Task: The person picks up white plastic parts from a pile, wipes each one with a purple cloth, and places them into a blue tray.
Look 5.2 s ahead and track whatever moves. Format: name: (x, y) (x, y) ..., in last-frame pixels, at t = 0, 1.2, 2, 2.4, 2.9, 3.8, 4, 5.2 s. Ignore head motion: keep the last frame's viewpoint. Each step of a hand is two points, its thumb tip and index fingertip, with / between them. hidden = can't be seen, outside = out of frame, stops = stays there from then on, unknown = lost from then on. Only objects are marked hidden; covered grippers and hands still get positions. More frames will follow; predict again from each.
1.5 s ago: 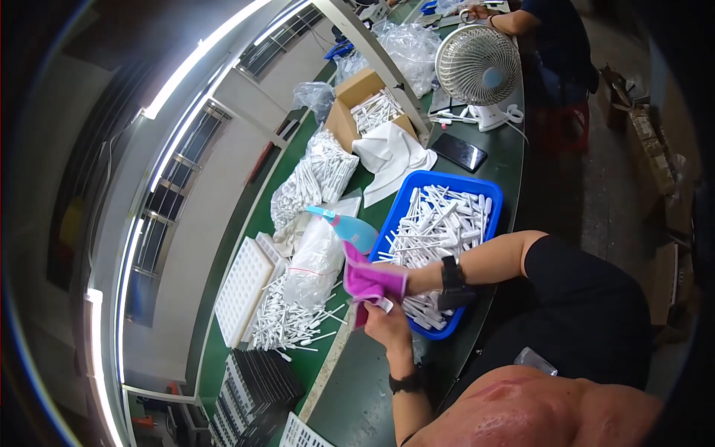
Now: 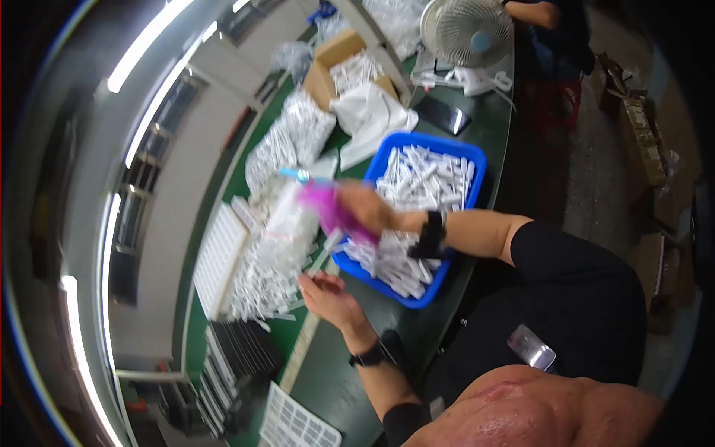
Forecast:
purple cloth: (333, 212) (357, 185) (371, 266) (361, 262) (357, 199) (362, 212) (356, 203) (357, 271)
white plastic part: hidden hidden (321, 262) (312, 249) (309, 262) (358, 240) (355, 248) hidden
left hand: (299, 278)/(313, 277) (294, 302)/(292, 298) (310, 263)/(311, 258) (317, 258)/(320, 251) (316, 264)/(320, 256) (372, 246)/(380, 247) (379, 251)/(389, 251) (292, 274)/(305, 275)
right hand: (339, 204)/(329, 196) (354, 175)/(345, 174) (335, 260)/(337, 271) (334, 257)/(336, 264) (347, 182)/(332, 184) (334, 192)/(336, 207) (338, 188)/(339, 200) (332, 266)/(337, 277)

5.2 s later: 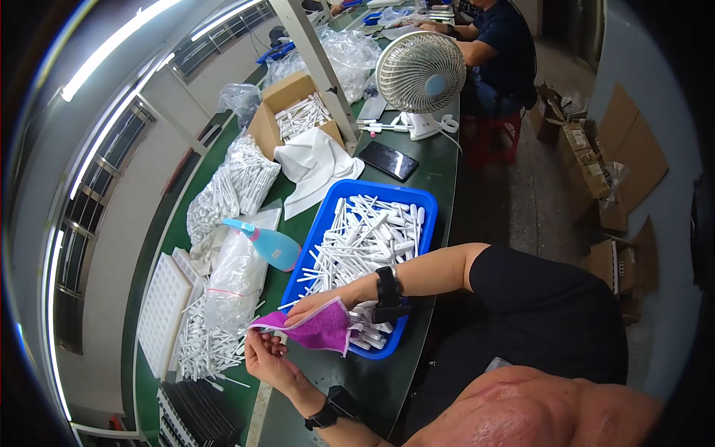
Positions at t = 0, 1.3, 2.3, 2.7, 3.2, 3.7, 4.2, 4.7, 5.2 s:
purple cloth: (313, 326) (365, 216) (301, 274) (305, 277) (295, 300) (301, 292) (296, 313) (299, 294) (318, 357)
white plastic part: hidden hidden hidden (258, 356) (246, 355) (249, 349) (259, 329) (325, 321) (267, 344)
left hand: (245, 332)/(259, 333) (264, 329)/(267, 325) (254, 356)/(246, 350) (246, 366)/(241, 360) (253, 359)/(259, 351) (261, 360)/(263, 351) (281, 344)/(288, 336) (320, 329)/(335, 331) (264, 355)/(283, 358)
right hand: (287, 323)/(292, 334) (356, 203)/(363, 199) (294, 255)/(284, 256) (317, 263)/(302, 262) (296, 287)/(279, 274) (290, 271)/(282, 273) (276, 281)/(270, 293) (289, 278)/(289, 297) (291, 342)/(291, 347)

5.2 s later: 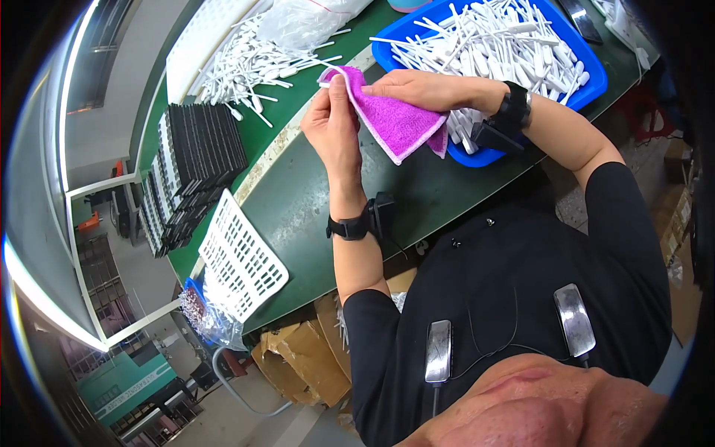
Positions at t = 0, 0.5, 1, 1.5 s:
purple cloth: (391, 117) (378, 88) (464, 20) (438, 23)
white plastic part: (336, 70) (319, 97) hidden hidden
left hand: (325, 82)/(348, 96) (282, 106)/(306, 102) (407, 64)/(414, 76) (292, 78)/(288, 71)
right hand: (372, 82)/(362, 90) (368, 74)/(368, 84) outside outside

